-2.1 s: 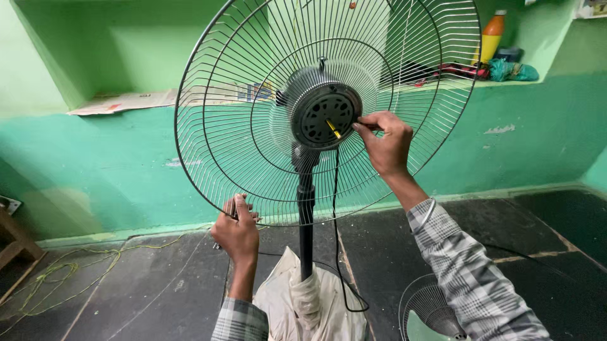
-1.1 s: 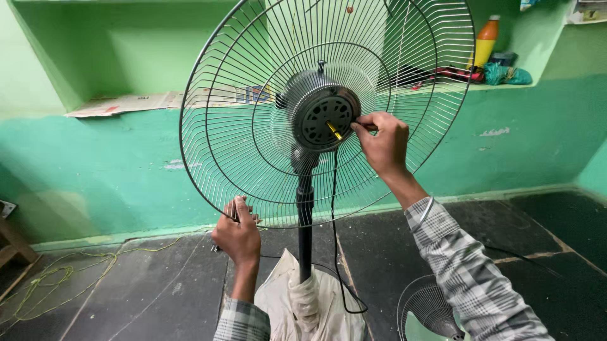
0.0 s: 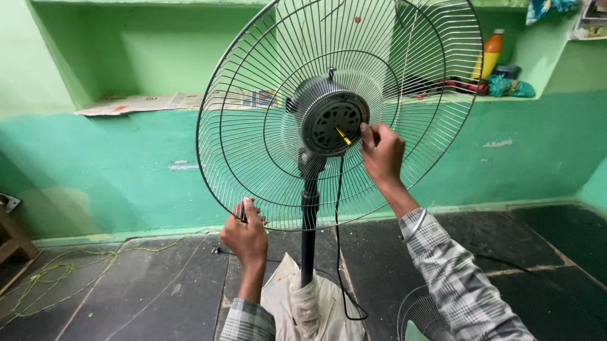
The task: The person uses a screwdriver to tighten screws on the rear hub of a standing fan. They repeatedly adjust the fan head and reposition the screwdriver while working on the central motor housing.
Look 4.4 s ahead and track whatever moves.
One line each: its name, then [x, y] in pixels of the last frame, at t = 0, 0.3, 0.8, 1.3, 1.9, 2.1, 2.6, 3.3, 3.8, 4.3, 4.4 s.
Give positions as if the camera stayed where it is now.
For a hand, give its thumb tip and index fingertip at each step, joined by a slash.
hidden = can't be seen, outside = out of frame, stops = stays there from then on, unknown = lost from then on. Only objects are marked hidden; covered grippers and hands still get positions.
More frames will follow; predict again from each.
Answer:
right hand: [361, 124]/[367, 138] [366, 124]/[372, 125] [367, 129]/[372, 125] [365, 130]/[372, 130] [363, 129]/[369, 129] [363, 129]/[370, 128] [363, 133]/[367, 132] [362, 134]/[365, 128] stops

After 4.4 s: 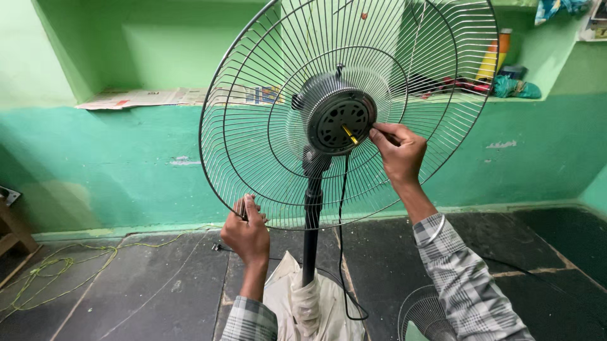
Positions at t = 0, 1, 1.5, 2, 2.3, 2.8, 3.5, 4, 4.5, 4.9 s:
small metal screw: [372, 127] [371, 127] [373, 119] [370, 122] [366, 126] [369, 124] [371, 122] [371, 126] [367, 130] [362, 135]
right hand: [372, 131]/[374, 123] [370, 127]/[375, 126] [370, 121]/[373, 127] [372, 122]/[373, 119] [368, 127]/[370, 119] [371, 126]/[373, 121] [371, 122]/[373, 126] [373, 126]/[375, 120] [369, 130]/[372, 126] [363, 138]/[366, 133]

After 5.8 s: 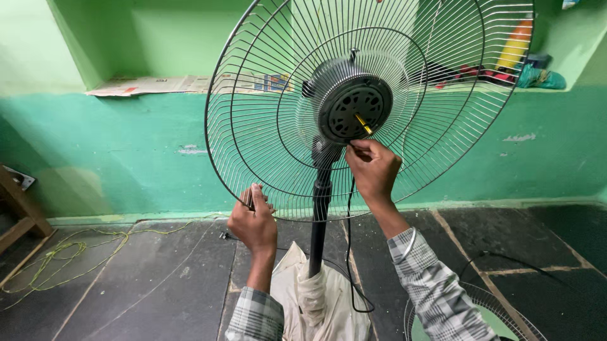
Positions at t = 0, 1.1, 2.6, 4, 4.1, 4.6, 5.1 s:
round wire fan guard: [358, 93] [359, 93] [360, 92] [364, 91] [364, 90] [366, 89] [337, 218]
small metal screw: [349, 143] [348, 141] [346, 145] [354, 132] [354, 134] [333, 191] [248, 313]
left hand: [254, 186]/[260, 188] [255, 186]/[260, 187] [255, 185]/[261, 188] [257, 186]/[263, 188] [257, 185]/[263, 187] [258, 184]/[257, 183] [225, 329]/[216, 328]
right hand: [349, 146]/[352, 141] [346, 143]/[351, 146] [346, 147]/[350, 140] [350, 136]/[348, 154] [353, 135]/[349, 148] [336, 192]/[334, 193] [248, 315]/[253, 316]

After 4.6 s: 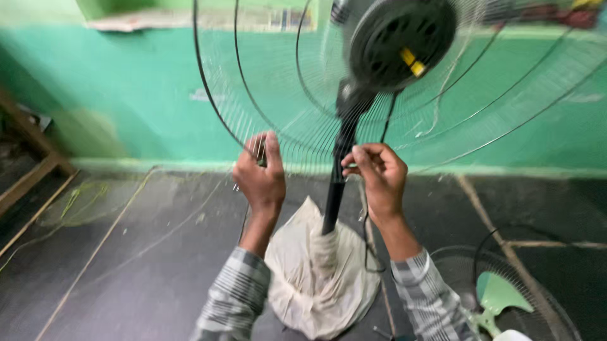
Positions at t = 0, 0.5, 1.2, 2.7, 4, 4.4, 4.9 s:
round wire fan guard: [398, 33] [351, 182] stops
small metal screw: [354, 150] [255, 271] hidden hidden hidden hidden hidden
small metal screw: hidden hidden hidden hidden hidden [275, 310] [254, 268]
left hand: [269, 137]/[268, 137] [232, 286]/[223, 284] outside [253, 324]/[251, 320] [268, 338]/[269, 337] [271, 310]/[272, 306] [253, 272]/[248, 261]
right hand: [357, 151]/[354, 152] [255, 274]/[259, 274] [274, 328]/[280, 323] [280, 311]/[284, 300] [305, 302]/[306, 297] [290, 300]/[291, 290] [258, 273]/[257, 265]

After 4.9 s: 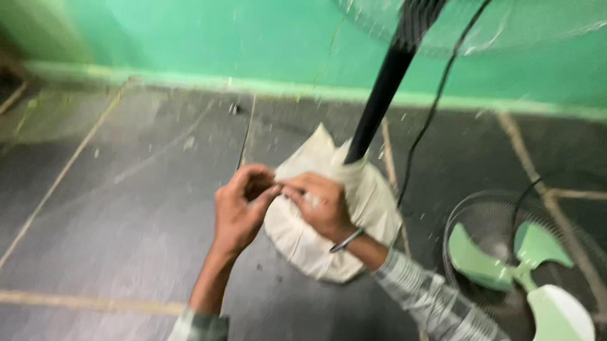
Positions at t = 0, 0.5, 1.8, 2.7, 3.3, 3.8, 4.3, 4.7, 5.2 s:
round wire fan guard: [465, 19] [465, 19] outside outside outside outside outside outside outside
small metal screw: [279, 185] outside outside outside outside outside outside stops
left hand: [278, 191]/[271, 177] outside unknown
right hand: [285, 190]/[284, 180] outside outside outside outside outside outside outside outside

